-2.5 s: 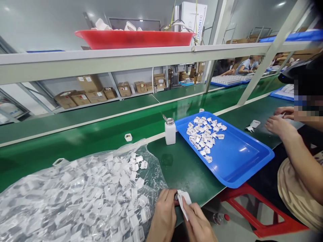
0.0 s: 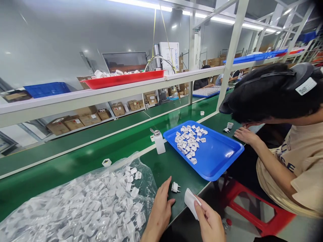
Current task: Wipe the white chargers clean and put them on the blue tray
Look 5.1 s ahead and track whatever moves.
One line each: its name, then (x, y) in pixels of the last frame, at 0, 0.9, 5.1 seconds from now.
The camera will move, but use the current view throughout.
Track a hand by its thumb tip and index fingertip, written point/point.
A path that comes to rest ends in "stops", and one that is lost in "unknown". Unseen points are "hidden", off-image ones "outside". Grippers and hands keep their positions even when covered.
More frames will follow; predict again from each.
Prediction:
white wiping cloth: (191, 202) (175, 183) hidden
left hand: (170, 198)/(171, 177) (169, 195)/(176, 184) (164, 172)/(163, 164)
right hand: (195, 201)/(190, 194) (179, 187)/(172, 179) unknown

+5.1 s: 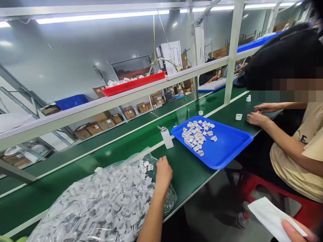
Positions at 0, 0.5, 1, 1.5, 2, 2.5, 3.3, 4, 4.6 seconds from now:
white wiping cloth: hidden hidden hidden (223, 205) (186, 182) (183, 175) (185, 175) (204, 191) (196, 182)
white charger plug: hidden hidden (183, 171) (183, 174) (180, 183) (182, 181) (183, 182) (184, 179) (181, 175)
left hand: (171, 162)/(170, 156) (153, 161)/(150, 159) (184, 169)/(183, 168) (184, 176)/(182, 171) (179, 184)/(184, 178) (178, 184)/(184, 180) (177, 184)/(185, 179) (186, 178)/(185, 185) (176, 178)/(178, 169)

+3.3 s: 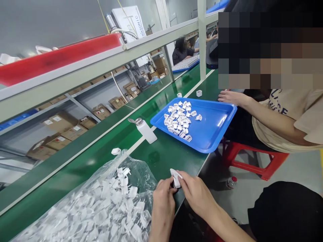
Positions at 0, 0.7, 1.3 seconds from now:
white wiping cloth: (176, 175) (203, 191) (191, 180)
white charger plug: (175, 184) (176, 180) (171, 175)
left hand: (169, 188)/(177, 179) (178, 180)/(178, 187) (166, 182)/(166, 168)
right hand: (181, 178)/(173, 172) (207, 193)/(198, 184) (194, 185)/(188, 175)

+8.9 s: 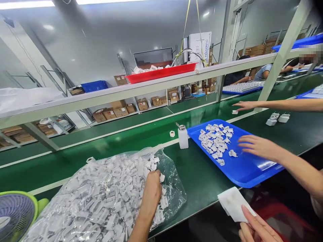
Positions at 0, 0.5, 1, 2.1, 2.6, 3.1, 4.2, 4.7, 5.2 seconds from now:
white wiping cloth: hidden hidden (243, 218) (241, 230) (198, 193) (194, 183) (213, 198) (202, 199) (202, 192)
white charger plug: (162, 177) (169, 171) (171, 166) (196, 184) (192, 191) (193, 188) (199, 191) (194, 193) (196, 194)
left hand: (155, 181)/(162, 179) (168, 176)/(167, 173) (168, 169)/(170, 167) (195, 187)/(189, 174) (189, 190)/(197, 184) (188, 190)/(197, 187) (198, 183)/(191, 198) (191, 195)/(200, 190) (191, 195)/(200, 193)

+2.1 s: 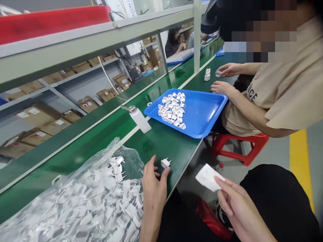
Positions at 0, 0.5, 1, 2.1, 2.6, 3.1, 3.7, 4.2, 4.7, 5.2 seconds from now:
white wiping cloth: (209, 177) (170, 171) (163, 163) (182, 166) (173, 175) (172, 167) (197, 167) (198, 172) (196, 169) (190, 172)
white charger plug: (166, 163) (164, 172) (164, 169) (168, 169) (166, 173) (169, 172) (181, 169) (188, 175) (184, 178) (181, 176)
left hand: (165, 167)/(156, 157) (161, 173)/(166, 163) (160, 174)/(167, 165) (166, 162)/(163, 182) (164, 177)/(171, 166) (164, 177)/(172, 168) (184, 172)/(182, 169) (191, 174)/(189, 176) (180, 173)/(189, 184) (178, 171)/(186, 178)
right hand: (215, 175)/(208, 181) (175, 176)/(170, 162) (169, 166)/(161, 160) (186, 167)/(183, 160) (180, 184)/(175, 167) (176, 176)/(170, 161) (201, 174)/(195, 162) (203, 168)/(193, 175) (203, 183)/(200, 166) (192, 182)/(186, 168)

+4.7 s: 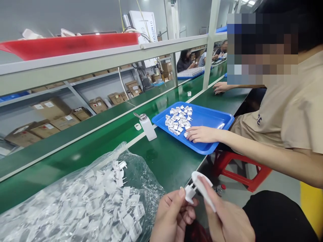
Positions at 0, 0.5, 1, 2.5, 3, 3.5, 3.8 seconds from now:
white wiping cloth: (202, 186) (195, 188) (195, 191) (204, 189) (200, 192) (200, 196) (192, 200)
left hand: (187, 188)/(194, 201) (184, 185)/(190, 194) (185, 188)/(189, 196) (205, 202)/(192, 192) (190, 198)/(192, 190) (187, 198)/(186, 190) (192, 200)/(181, 187)
right hand: (209, 202)/(207, 183) (197, 199)/(191, 184) (196, 210)/(196, 190) (211, 191)/(196, 183) (206, 203)/(197, 184) (210, 206)/(205, 184) (210, 205)/(203, 182)

